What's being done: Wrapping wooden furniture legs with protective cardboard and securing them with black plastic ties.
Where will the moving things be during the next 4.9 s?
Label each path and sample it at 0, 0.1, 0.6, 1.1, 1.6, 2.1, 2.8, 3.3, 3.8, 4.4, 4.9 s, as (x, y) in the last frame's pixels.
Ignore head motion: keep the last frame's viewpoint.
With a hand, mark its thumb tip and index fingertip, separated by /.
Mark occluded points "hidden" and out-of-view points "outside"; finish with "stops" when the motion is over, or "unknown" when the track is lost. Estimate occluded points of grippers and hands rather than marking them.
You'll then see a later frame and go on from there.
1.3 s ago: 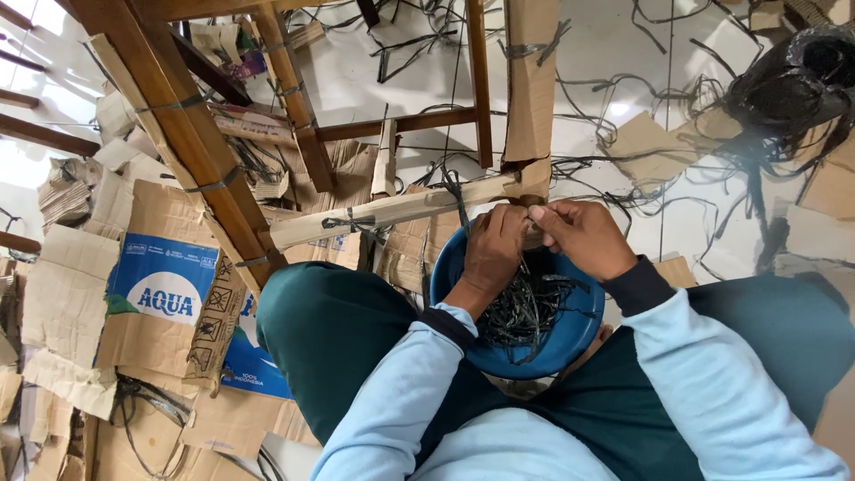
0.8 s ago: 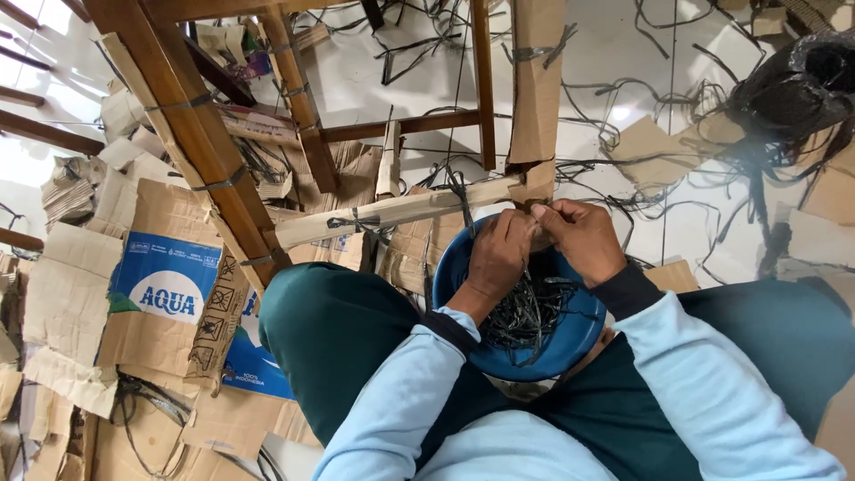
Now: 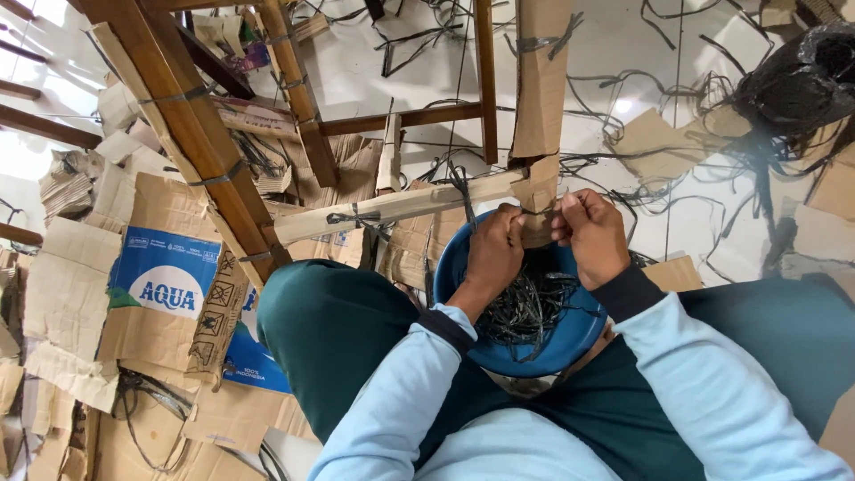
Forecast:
black plastic tie: (537, 212) (534, 213) (539, 213) (540, 213) (542, 212) (553, 207) (554, 209) (560, 209) (554, 206) (567, 199) (576, 202)
left hand: (517, 215)/(521, 216) (517, 214)/(518, 220) (510, 218)/(519, 235) (528, 219)/(534, 229) (528, 220)/(533, 227) (534, 224)/(539, 231) (534, 222)/(541, 227) (550, 212)/(560, 210) (549, 212)/(556, 218) (563, 202)/(569, 197) (564, 208)/(566, 196)
right hand: (568, 198)/(554, 212) (561, 205)/(548, 219) (578, 195)/(562, 204) (592, 187)/(572, 201) (599, 188)/(584, 203) (612, 184)/(597, 191) (613, 171)/(603, 181) (568, 188)/(568, 197) (557, 200)/(568, 215) (569, 200)/(572, 209) (608, 177)/(589, 186)

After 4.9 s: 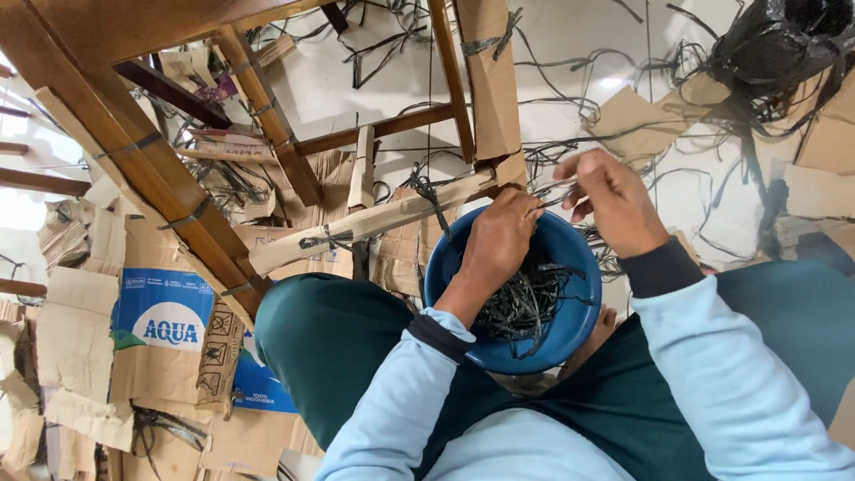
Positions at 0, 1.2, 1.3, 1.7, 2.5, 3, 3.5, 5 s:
black plastic tie: (548, 196) (529, 196) (531, 195) (532, 198) (531, 201) (527, 204) (517, 212) (520, 212)
left hand: (537, 204)/(539, 191) (518, 197)/(514, 169) (523, 203)/(520, 174) (527, 212)/(520, 175) (526, 216)/(522, 181) (525, 212)/(518, 182) (505, 222)/(515, 219) (503, 220)/(511, 217)
right hand: (575, 168)/(558, 179) (535, 201)/(535, 198) (535, 199)/(537, 197) (541, 198)/(549, 194) (535, 202)/(533, 204) (532, 206)/(531, 208) (536, 207)/(529, 213) (541, 186)/(541, 196)

